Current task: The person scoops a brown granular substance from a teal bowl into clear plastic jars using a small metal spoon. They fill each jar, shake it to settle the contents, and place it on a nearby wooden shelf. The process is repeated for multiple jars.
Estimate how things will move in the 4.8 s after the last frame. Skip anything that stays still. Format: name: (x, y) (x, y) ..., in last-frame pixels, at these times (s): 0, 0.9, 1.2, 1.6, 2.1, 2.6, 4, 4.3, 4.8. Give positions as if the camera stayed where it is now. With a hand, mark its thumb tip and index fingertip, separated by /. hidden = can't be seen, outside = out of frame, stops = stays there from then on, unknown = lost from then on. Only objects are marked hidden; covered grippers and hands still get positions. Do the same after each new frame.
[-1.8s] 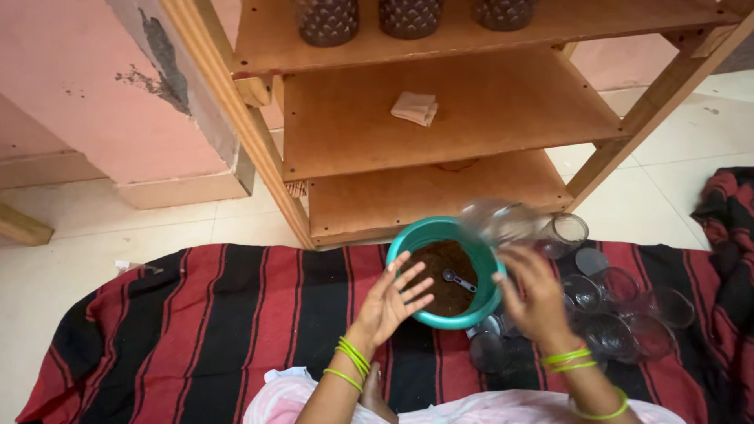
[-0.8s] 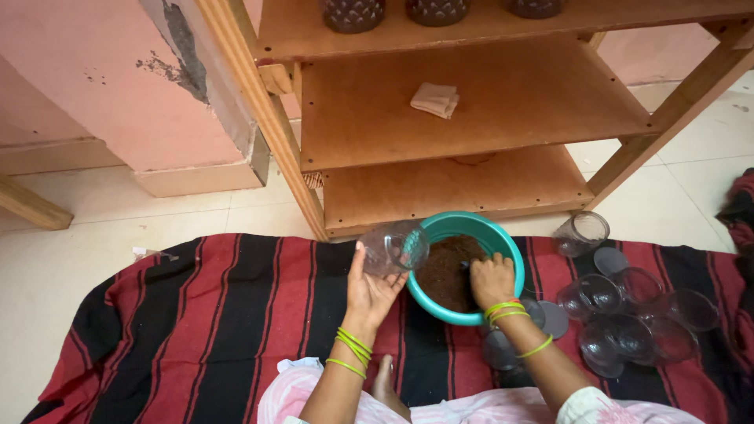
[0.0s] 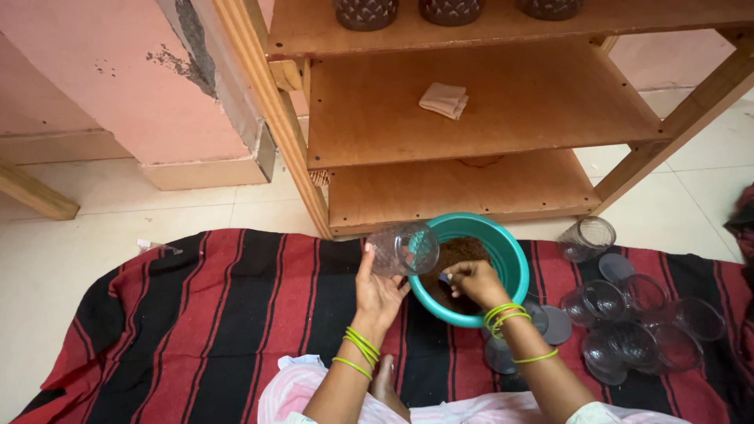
clear textured plastic jar: (402, 251) (428, 254) (434, 257) (409, 244) (412, 247) (400, 242) (414, 248) stops
small measuring spoon: (445, 278) (504, 251) (476, 249) (475, 270) (443, 277) (453, 268) (484, 268) (477, 281) (454, 291)
left hand: (367, 247)/(392, 243) (398, 254)/(404, 249) (398, 256)/(414, 249) (370, 248)/(397, 243) (374, 249)/(399, 245) (364, 247)/(387, 240) (378, 251)/(419, 251) (375, 249)/(409, 247) (376, 250)/(407, 248)
right hand: (450, 275)/(446, 275) (520, 262)/(513, 250) (498, 268)/(495, 252) (489, 275)/(489, 265) (449, 276)/(447, 273) (469, 267)/(466, 263) (502, 269)/(501, 260) (488, 282)/(486, 275) (461, 291)/(460, 286)

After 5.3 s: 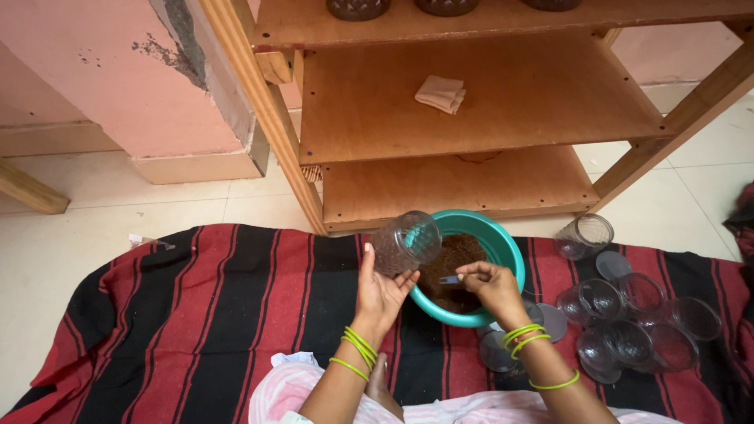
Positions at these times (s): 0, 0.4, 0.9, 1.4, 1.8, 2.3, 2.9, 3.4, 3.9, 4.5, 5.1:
clear textured plastic jar: (405, 243) (403, 241) (433, 254) (426, 265) (403, 244) (405, 247) (400, 243) (411, 243) (415, 248) (395, 240) (398, 241)
small measuring spoon: (445, 280) (481, 253) (472, 248) (512, 236) (458, 269) (433, 284) (438, 277) (497, 231) (482, 233) (464, 273) (448, 294)
left hand: (365, 246)/(395, 242) (367, 246)/(386, 239) (396, 254)/(419, 246) (387, 257)/(423, 247) (366, 249)/(406, 242) (366, 248)/(395, 241) (359, 248)/(390, 238) (374, 249)/(398, 240) (380, 255)/(425, 252) (365, 250)/(412, 247) (363, 250)/(399, 244)
right hand: (465, 280)/(459, 272) (502, 257)/(500, 249) (494, 263)/(492, 253) (539, 245)/(542, 236) (480, 271)/(472, 260) (447, 288)/(439, 280) (460, 274)/(451, 269) (526, 243)/(521, 231) (512, 255)/(509, 240) (483, 275)/(473, 262) (460, 289)/(452, 284)

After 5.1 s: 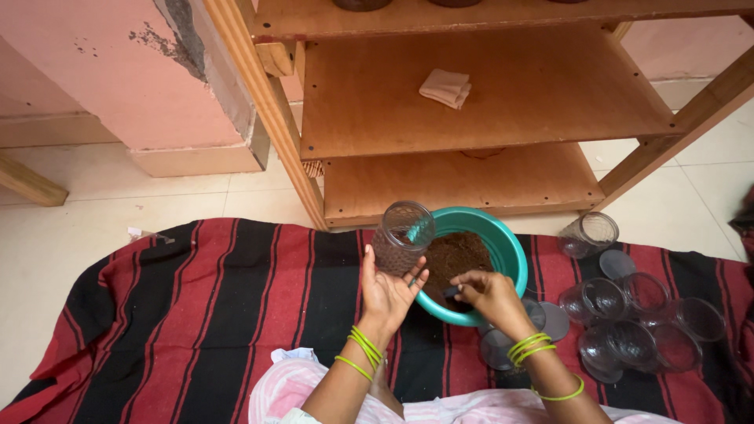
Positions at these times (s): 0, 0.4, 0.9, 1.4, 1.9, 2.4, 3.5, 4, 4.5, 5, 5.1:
clear textured plastic jar: (402, 238) (400, 238) (430, 246) (443, 265) (410, 261) (411, 251) (407, 247) (425, 250) (411, 243) stops
small measuring spoon: (451, 292) (458, 277) (495, 238) (486, 251) (486, 245) (465, 284) (462, 269) (486, 240) (485, 245) (464, 292) (459, 298)
left hand: (366, 247)/(403, 241) (364, 248)/(399, 240) (394, 254)/(420, 245) (404, 259)/(439, 250) (372, 251)/(414, 241) (369, 250)/(404, 241) (366, 249)/(392, 239) (387, 250)/(410, 243) (371, 246)/(400, 236) stops
right hand: (463, 288)/(455, 283) (479, 274)/(470, 268) (525, 249)/(521, 234) (522, 262)/(519, 255) (514, 248)/(508, 238) (470, 287)/(465, 281) (485, 265)/(477, 260) (513, 251)/(509, 236) (512, 250)/(507, 237) (471, 290)/(464, 288) (469, 294)/(461, 292)

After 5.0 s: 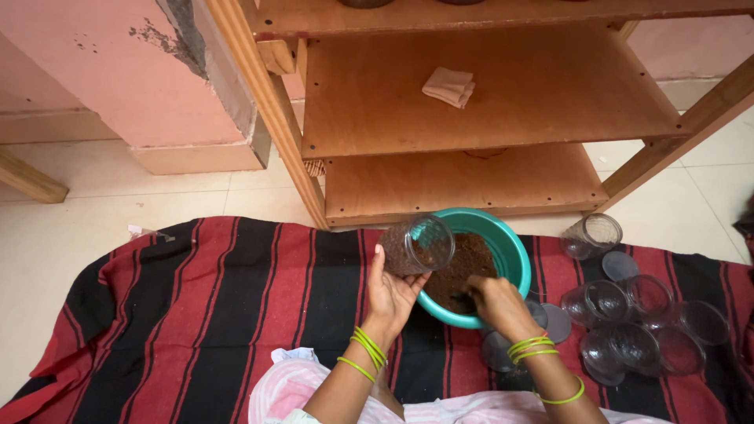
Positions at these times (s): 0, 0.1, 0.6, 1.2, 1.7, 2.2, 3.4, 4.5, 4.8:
clear textured plastic jar: (416, 245) (416, 246) (416, 245) (412, 244) (411, 244) (409, 243) (417, 247) (397, 237) (396, 236)
small measuring spoon: (467, 292) (462, 298) (458, 294) (445, 288) (444, 284) (462, 269) (511, 231) (434, 272) (450, 269)
left hand: (374, 247)/(404, 237) (376, 247)/(405, 238) (374, 247)/(404, 237) (371, 248)/(398, 239) (370, 248)/(398, 238) (368, 247)/(397, 237) (388, 253)/(434, 251) (361, 247)/(395, 240) (359, 247)/(393, 239)
right hand: (474, 290)/(467, 289) (472, 294)/(463, 292) (472, 284)/(464, 282) (457, 289)/(446, 278) (461, 277)/(451, 275) (483, 266)/(472, 262) (540, 249)/(536, 235) (448, 270)/(438, 264) (467, 265)/(457, 262)

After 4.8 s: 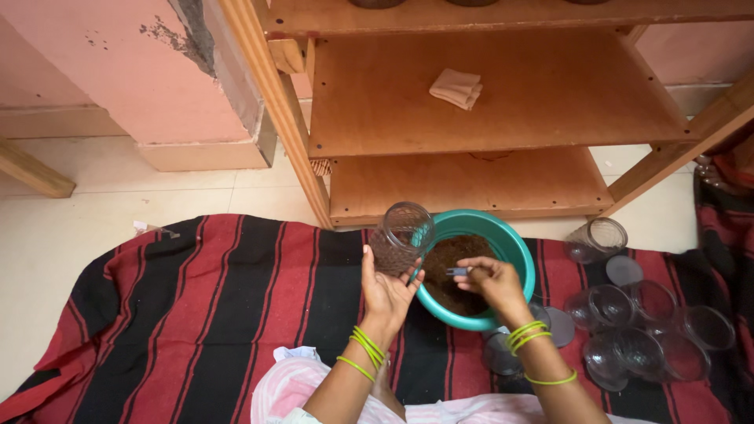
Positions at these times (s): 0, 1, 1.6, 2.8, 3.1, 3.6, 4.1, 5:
clear textured plastic jar: (401, 238) (418, 244) (404, 240) (416, 244) (421, 246) (427, 249) stops
small measuring spoon: (454, 272) (503, 237) (475, 287) (475, 287) (471, 286) (474, 287) (473, 280) (470, 292)
left hand: (364, 248)/(398, 241) (385, 251)/(431, 249) (374, 249)/(425, 247) (377, 248)/(410, 242) (380, 248)/(413, 243) (385, 249)/(417, 244) stops
right hand: (471, 268)/(461, 265) (535, 252)/(526, 234) (527, 267)/(521, 250) (491, 281)/(489, 271) (490, 294)/(492, 294) (491, 292)/(489, 290) (491, 283)/(481, 271) (481, 290)/(470, 285)

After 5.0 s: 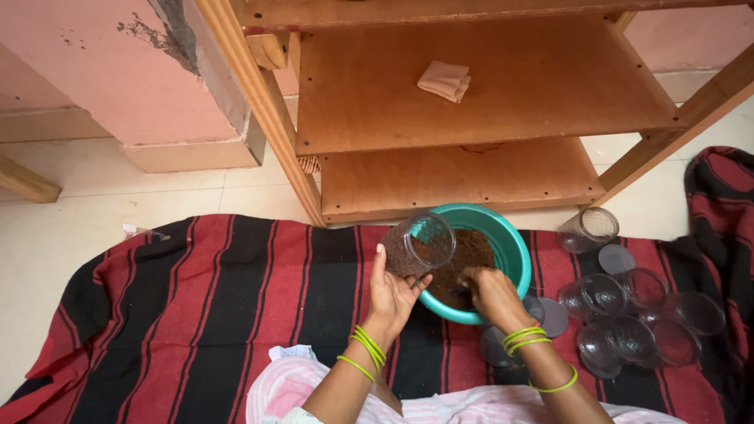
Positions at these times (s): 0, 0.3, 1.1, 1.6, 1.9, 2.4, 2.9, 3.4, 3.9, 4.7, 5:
clear textured plastic jar: (418, 245) (418, 245) (409, 239) (433, 252) (424, 242) (401, 236) (403, 236) (441, 251) (418, 243) stops
small measuring spoon: (462, 286) (457, 291) (467, 263) (490, 236) (502, 229) (444, 286) (467, 257) (478, 238) (494, 236) (476, 275) (476, 275)
left hand: (376, 248)/(409, 242) (377, 248)/(409, 242) (369, 244)/(397, 235) (401, 253)/(420, 243) (385, 248)/(410, 238) (365, 245)/(401, 238) (367, 246)/(394, 235) (404, 255)/(423, 243) (387, 252)/(434, 249) (377, 251)/(412, 244) (379, 252)/(413, 247)
right hand: (474, 284)/(463, 279) (470, 282)/(459, 276) (488, 260)/(480, 255) (519, 253)/(515, 238) (528, 245)/(525, 232) (455, 286)/(444, 274) (491, 258)/(482, 249) (509, 258)/(502, 242) (522, 246)/(515, 231) (565, 259)/(576, 267) (546, 292)/(550, 286)

